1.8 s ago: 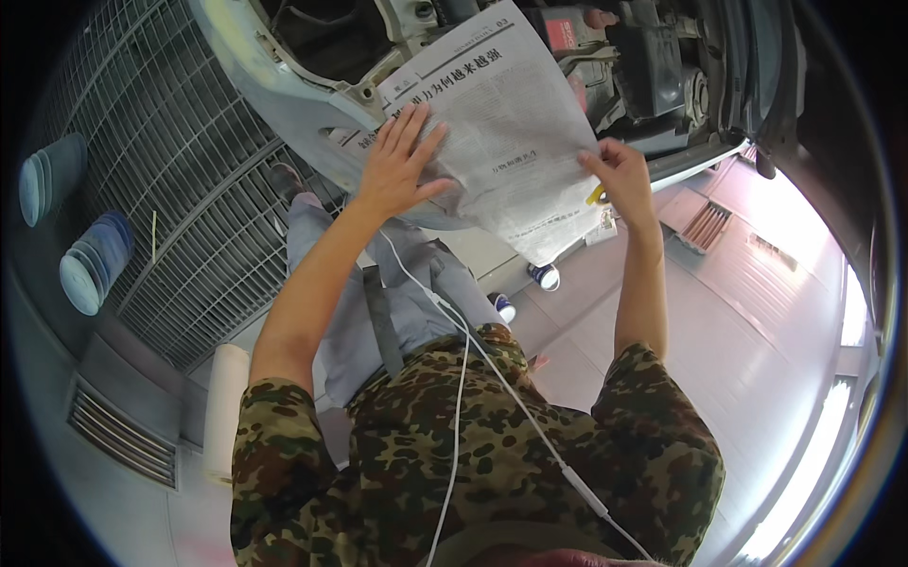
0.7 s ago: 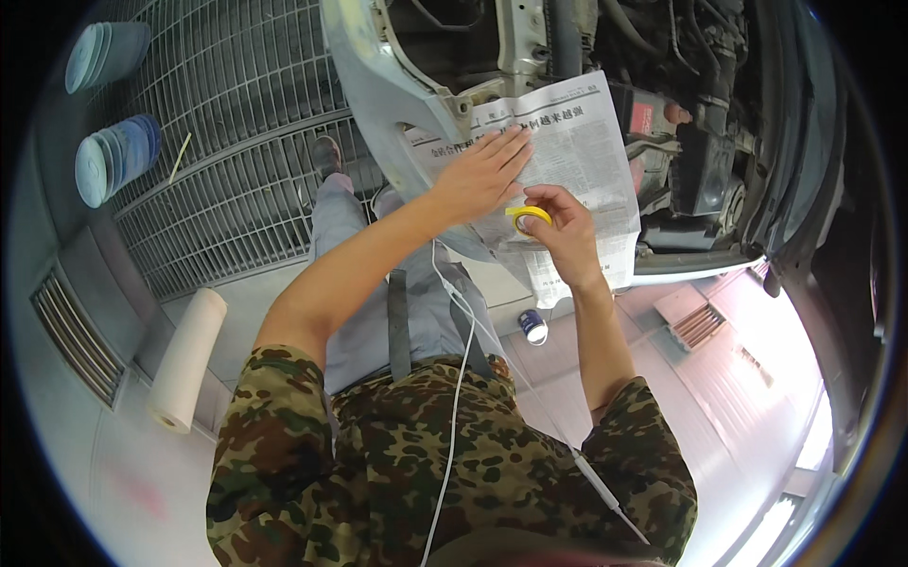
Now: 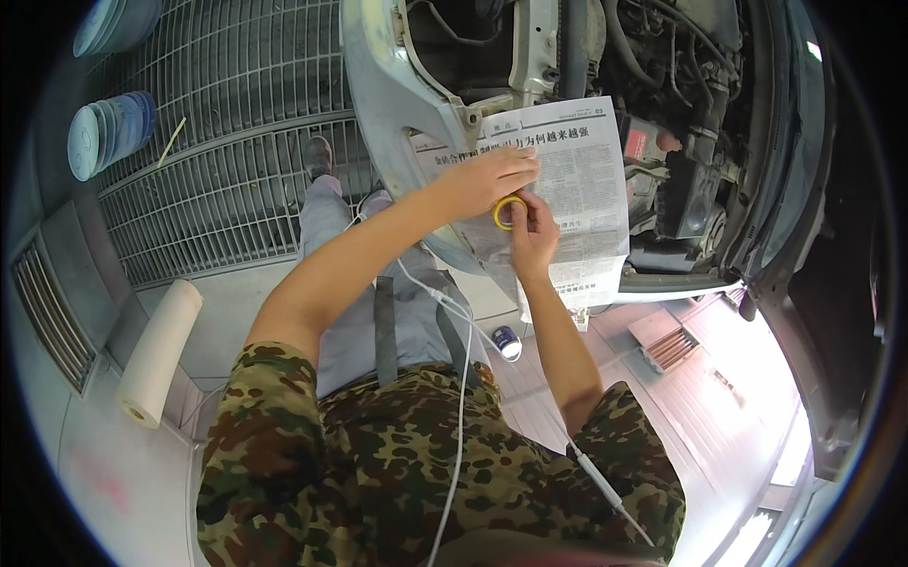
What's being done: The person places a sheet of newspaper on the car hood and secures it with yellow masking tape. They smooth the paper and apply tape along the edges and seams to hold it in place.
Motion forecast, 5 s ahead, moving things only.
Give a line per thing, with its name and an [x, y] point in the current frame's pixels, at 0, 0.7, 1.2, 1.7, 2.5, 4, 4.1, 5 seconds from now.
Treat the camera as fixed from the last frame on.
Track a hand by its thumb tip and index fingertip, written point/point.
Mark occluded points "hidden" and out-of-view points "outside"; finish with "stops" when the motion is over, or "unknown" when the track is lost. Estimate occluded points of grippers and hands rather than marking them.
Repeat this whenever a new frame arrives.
newspaper sheet: [559, 196] [534, 185] [527, 198] [527, 197] [526, 197] [530, 196] [529, 196] [519, 199]
yellow masking tape roll: [511, 213] [527, 207] [453, 182] [455, 167] stops
left hand: [512, 188]/[532, 172] [469, 172]/[431, 142] [471, 174]/[429, 136] [423, 153]/[414, 144] [421, 146]/[419, 140] [429, 159]/[422, 136] [428, 159]/[422, 137] [438, 159]/[447, 158]
right hand: [515, 206]/[515, 195] [532, 202]/[533, 192] [461, 174]/[456, 163] [461, 166]/[458, 156] [463, 165]/[463, 154] [465, 167]/[466, 153] [465, 168]/[466, 154] [457, 173]/[459, 158]

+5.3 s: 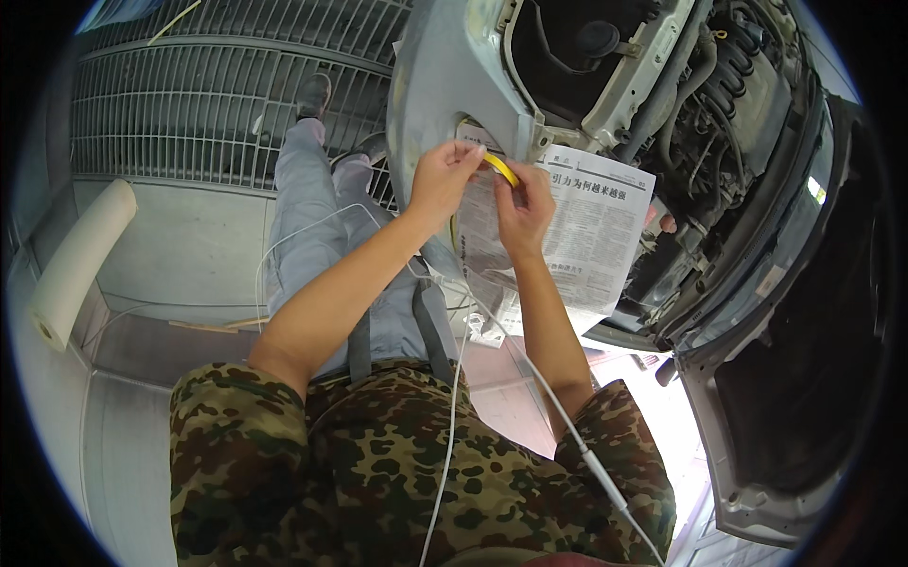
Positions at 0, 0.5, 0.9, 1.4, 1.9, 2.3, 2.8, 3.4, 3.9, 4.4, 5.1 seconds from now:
yellow masking tape roll: [502, 170] [515, 173] [520, 175] [518, 174] [517, 175] [516, 175] [515, 176] [515, 175] [517, 182] stops
left hand: [480, 149]/[482, 154] [458, 115]/[456, 116] [467, 120]/[464, 118] [466, 119]/[463, 119] [464, 119]/[461, 117] [462, 115]/[458, 123] [454, 133]/[455, 117] [450, 151]/[470, 127] [451, 150]/[473, 126] [450, 149]/[474, 128] [448, 139]/[472, 124]
right hand: [496, 178]/[507, 164] [511, 176]/[521, 163] [516, 178]/[526, 168] [515, 177]/[524, 166] [515, 176]/[524, 166] [516, 177]/[524, 164] [515, 178]/[523, 165] [512, 177]/[521, 165] [510, 178]/[514, 171] stops

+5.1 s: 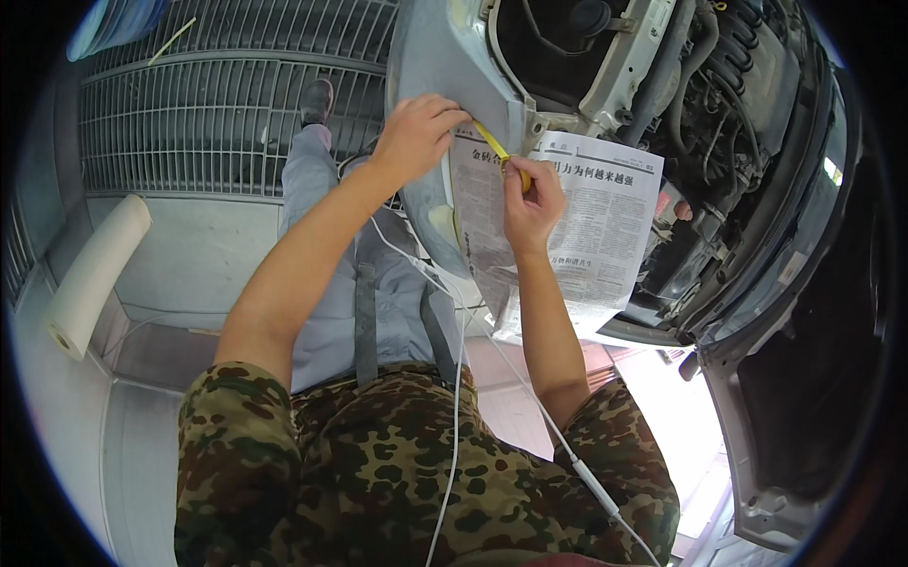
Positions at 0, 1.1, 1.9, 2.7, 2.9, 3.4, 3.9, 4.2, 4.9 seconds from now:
newspaper sheet: [560, 227] [560, 227] [560, 227] [560, 227] [516, 236] [503, 215] [516, 224] stops
yellow masking tape roll: [518, 176] [514, 176] [508, 161] [520, 164] [509, 136] hidden hidden hidden hidden
left hand: [443, 134]/[466, 117] [456, 156]/[479, 130] [484, 186]/[498, 148] [476, 189]/[494, 160] [457, 153]/[458, 133] [475, 128]/[483, 137] [474, 122]/[477, 129] [460, 112]/[469, 122] [476, 107]/[484, 115]
right hand: [507, 168]/[510, 162] [497, 163]/[504, 158] [508, 169]/[512, 168] [496, 157]/[488, 129] [493, 137]/[484, 103] [485, 128]/[477, 112] [485, 124]/[481, 117] [491, 107]/[486, 103] [484, 104]/[477, 96]

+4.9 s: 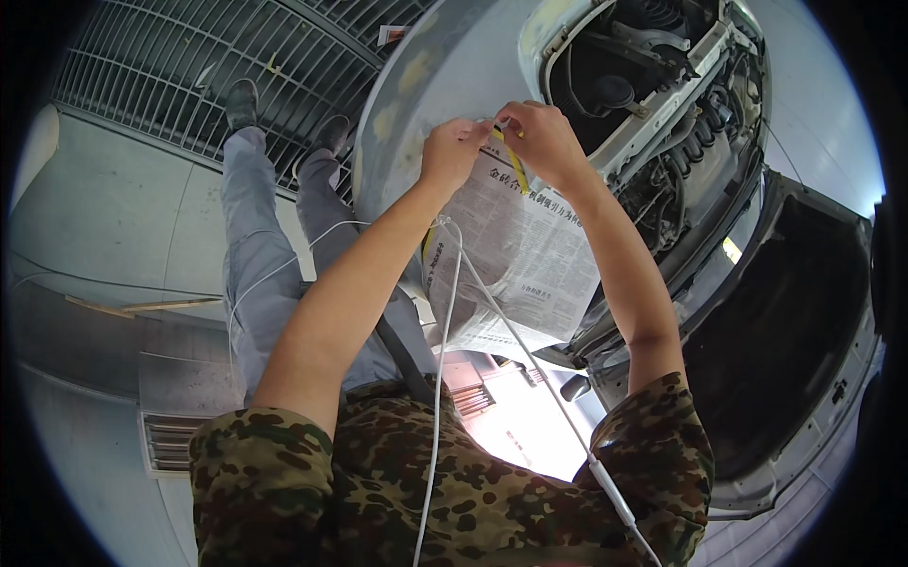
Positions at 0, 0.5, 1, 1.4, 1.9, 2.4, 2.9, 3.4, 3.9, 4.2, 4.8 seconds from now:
yellow masking tape roll: hidden hidden hidden hidden hidden hidden [547, 124] [526, 127] [532, 149] [536, 163] [543, 190]
left hand: [490, 126]/[488, 135] [480, 126]/[475, 129] [480, 128]/[474, 133] [479, 154]/[483, 129] [486, 165]/[496, 133] [483, 167]/[498, 138] [481, 154]/[502, 144] [474, 156]/[497, 136] [486, 144]/[490, 150] [493, 155]/[489, 154] [475, 154]/[470, 149]
right hand: [509, 128]/[502, 118] [504, 135]/[497, 130] [510, 141]/[504, 141] [513, 144]/[502, 138] [511, 142]/[511, 141] [501, 92]/[501, 89] [519, 113]/[519, 106] [504, 137]/[512, 116] [505, 138]/[497, 126] [500, 149]/[491, 132] [533, 155]/[526, 156]

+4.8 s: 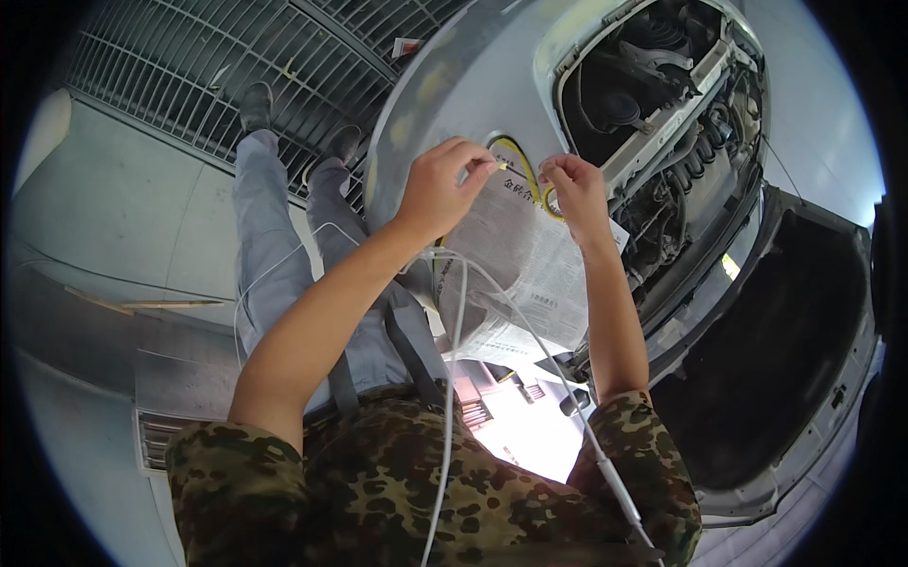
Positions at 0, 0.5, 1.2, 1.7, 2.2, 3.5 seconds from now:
yellow masking tape roll: [553, 201] [524, 214] [514, 211] [513, 224] [463, 333] hidden
left hand: [491, 164]/[486, 159] [498, 139]/[494, 144] [500, 140]/[493, 140] [498, 157]/[510, 144] [467, 157]/[490, 140] [515, 115]/[532, 111]
right hand: [544, 167]/[537, 168] [529, 184]/[522, 164] [518, 165]/[517, 157] [515, 184]/[516, 174] [463, 290]/[462, 272] [556, 258]/[553, 258]

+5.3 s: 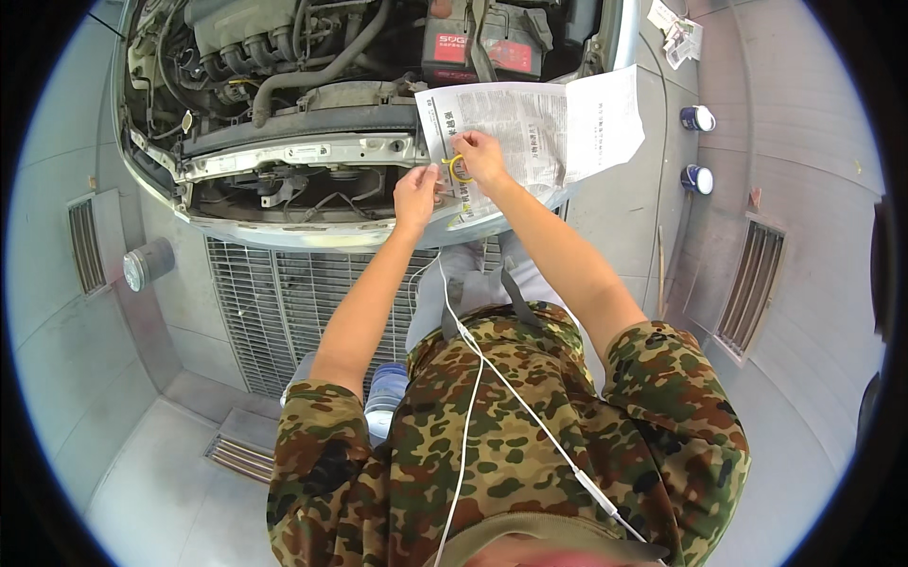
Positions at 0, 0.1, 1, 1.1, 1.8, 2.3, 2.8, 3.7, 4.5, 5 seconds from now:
left hand: [433, 167]/[435, 168] [426, 161]/[425, 160] [419, 108]/[406, 104] [414, 106]/[401, 102] [437, 164]/[447, 174] [442, 165]/[449, 172] [415, 152]/[418, 158] [410, 161]/[400, 168] [445, 186]/[429, 153] [447, 183]/[429, 149]
right hand: [450, 137]/[450, 142] [449, 138]/[450, 143] [435, 154]/[446, 151] [434, 153]/[445, 151] [436, 153]/[446, 149] [435, 152]/[445, 149] [431, 152]/[448, 149] [433, 152]/[444, 152] [434, 157]/[444, 155] [402, 195]/[412, 189]

